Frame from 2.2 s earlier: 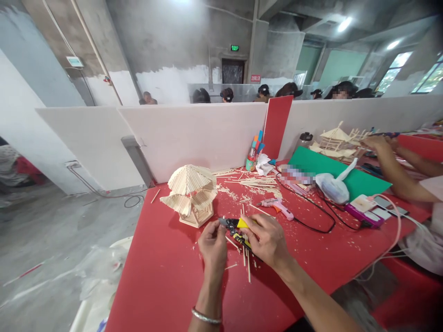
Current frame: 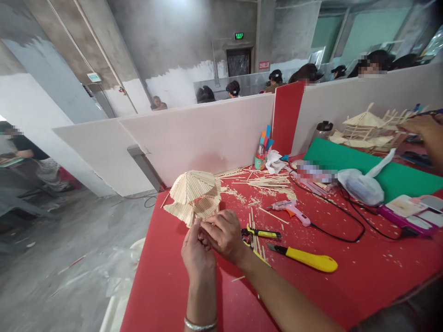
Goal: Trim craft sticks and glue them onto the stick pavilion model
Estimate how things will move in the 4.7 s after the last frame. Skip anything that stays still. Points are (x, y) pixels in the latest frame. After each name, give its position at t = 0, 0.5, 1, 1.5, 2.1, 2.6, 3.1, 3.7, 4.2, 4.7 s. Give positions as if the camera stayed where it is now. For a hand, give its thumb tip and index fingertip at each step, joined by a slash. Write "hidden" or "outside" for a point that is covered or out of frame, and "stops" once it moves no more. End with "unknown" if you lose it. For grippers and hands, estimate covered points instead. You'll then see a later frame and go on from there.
left hand: (200, 217)/(197, 236) (197, 222)/(199, 232) (198, 223)/(198, 221) (203, 224)/(199, 220) (199, 224)/(198, 221) (200, 223)/(202, 221) (199, 223)/(202, 223) (196, 223)/(198, 218) (197, 224)/(196, 217) unknown
right hand: (202, 228)/(200, 224) (202, 223)/(200, 220) (202, 221)/(201, 220) (201, 221)/(199, 220) (200, 220)/(198, 215) stops

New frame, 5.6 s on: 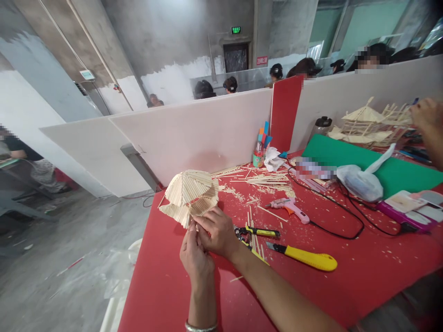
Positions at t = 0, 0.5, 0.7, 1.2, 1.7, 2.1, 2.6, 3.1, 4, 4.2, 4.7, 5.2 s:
short wooden craft stick: (192, 218) (191, 217) (192, 218) (190, 219) (189, 221) (189, 220) (190, 219) (190, 220) (184, 221) stops
right hand: (199, 225)/(192, 217) (199, 225)/(192, 218) (198, 225)/(193, 217) (195, 222)/(193, 222) (194, 221)/(192, 221) (194, 221)/(191, 218) (203, 222)/(192, 217) (205, 223)/(193, 217) (192, 235)/(185, 216) (188, 238)/(184, 216) (192, 237)/(184, 215) (194, 235)/(184, 215)

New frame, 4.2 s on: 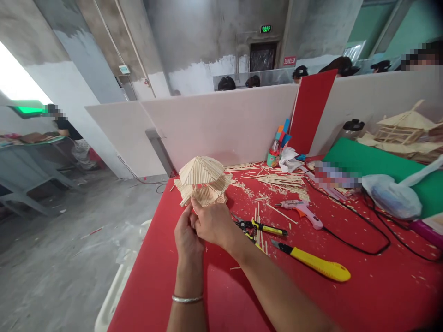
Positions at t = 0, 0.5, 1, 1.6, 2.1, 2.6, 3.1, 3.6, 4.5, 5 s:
right hand: (195, 218)/(193, 198) (198, 218)/(193, 197) (200, 217)/(193, 197) (200, 216)/(193, 197) (200, 215)/(193, 197) (198, 214)/(192, 197) (197, 214)/(192, 197) (200, 215)/(192, 198) (204, 212)/(196, 196) (203, 212)/(196, 196)

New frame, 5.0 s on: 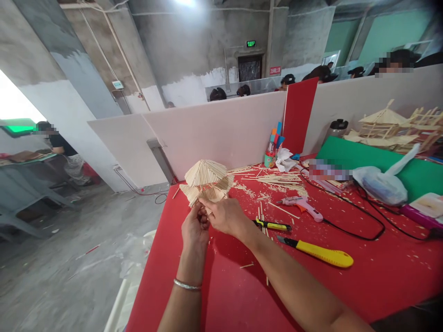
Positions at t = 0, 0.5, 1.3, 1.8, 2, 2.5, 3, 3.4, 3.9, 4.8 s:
right hand: (210, 213)/(201, 198) (209, 212)/(200, 198) (206, 205)/(204, 204) stops

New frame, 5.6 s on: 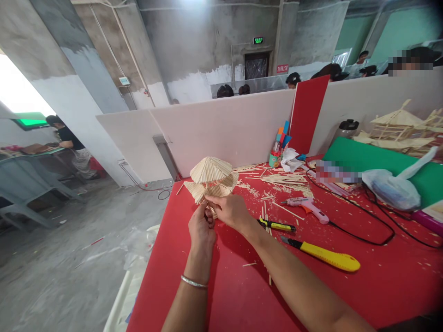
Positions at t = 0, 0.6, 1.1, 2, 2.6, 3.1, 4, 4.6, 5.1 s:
black and yellow cutting pliers: (265, 225) (265, 225) (265, 225) (265, 225) (265, 225) (265, 225) (265, 225) (265, 224) (279, 245)
short wooden craft stick: (204, 198) (204, 198) (205, 199) (205, 198) (205, 201) (251, 213) (250, 216) (242, 214) (242, 214)
left hand: (209, 200)/(205, 209) (208, 200)/(205, 210) (208, 200)/(208, 211) (209, 198)/(209, 209) (209, 204)/(207, 202) (256, 219)/(252, 217) (257, 221)/(251, 218) (248, 217)/(242, 215) (249, 218)/(242, 214)
right hand: (211, 203)/(206, 197) (210, 203)/(206, 196) (210, 202)/(206, 195) (210, 202)/(206, 196) (209, 201)/(207, 199) (256, 214)/(247, 214) (300, 241)/(298, 232) (266, 239)/(270, 222) (276, 272)/(261, 245)

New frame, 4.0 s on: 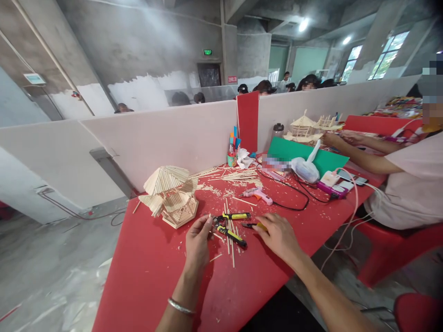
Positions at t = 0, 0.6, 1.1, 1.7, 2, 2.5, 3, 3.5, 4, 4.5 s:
yellow utility knife: (267, 229) (267, 229) (267, 229) (267, 229) (267, 229) (267, 229) (267, 229) (270, 230) (259, 208) (226, 214)
black and yellow cutting pliers: (228, 225) (221, 222) (228, 237) (218, 230) (219, 229) (220, 229) (219, 226) (217, 232) stops
short wooden craft stick: (210, 217) (202, 217) (202, 216) (202, 218) (202, 218) (204, 219) (200, 216) (198, 215) (196, 215) (198, 219)
left hand: (214, 219)/(212, 219) (206, 217)/(204, 218) (207, 218)/(203, 217) (207, 218)/(207, 220) (207, 219)/(206, 220) (208, 218)/(206, 217) (203, 217)/(203, 216) (201, 216)/(202, 216) (201, 217)/(203, 217) (201, 219)/(202, 224)
right hand: (254, 226)/(253, 220) (229, 233)/(231, 218) (234, 258)/(222, 240) (230, 249)/(227, 219) (230, 249)/(227, 219) (229, 245)/(225, 227) (223, 238)/(227, 213) (247, 224)/(246, 214) (256, 212)/(255, 207) (224, 219)/(218, 210)

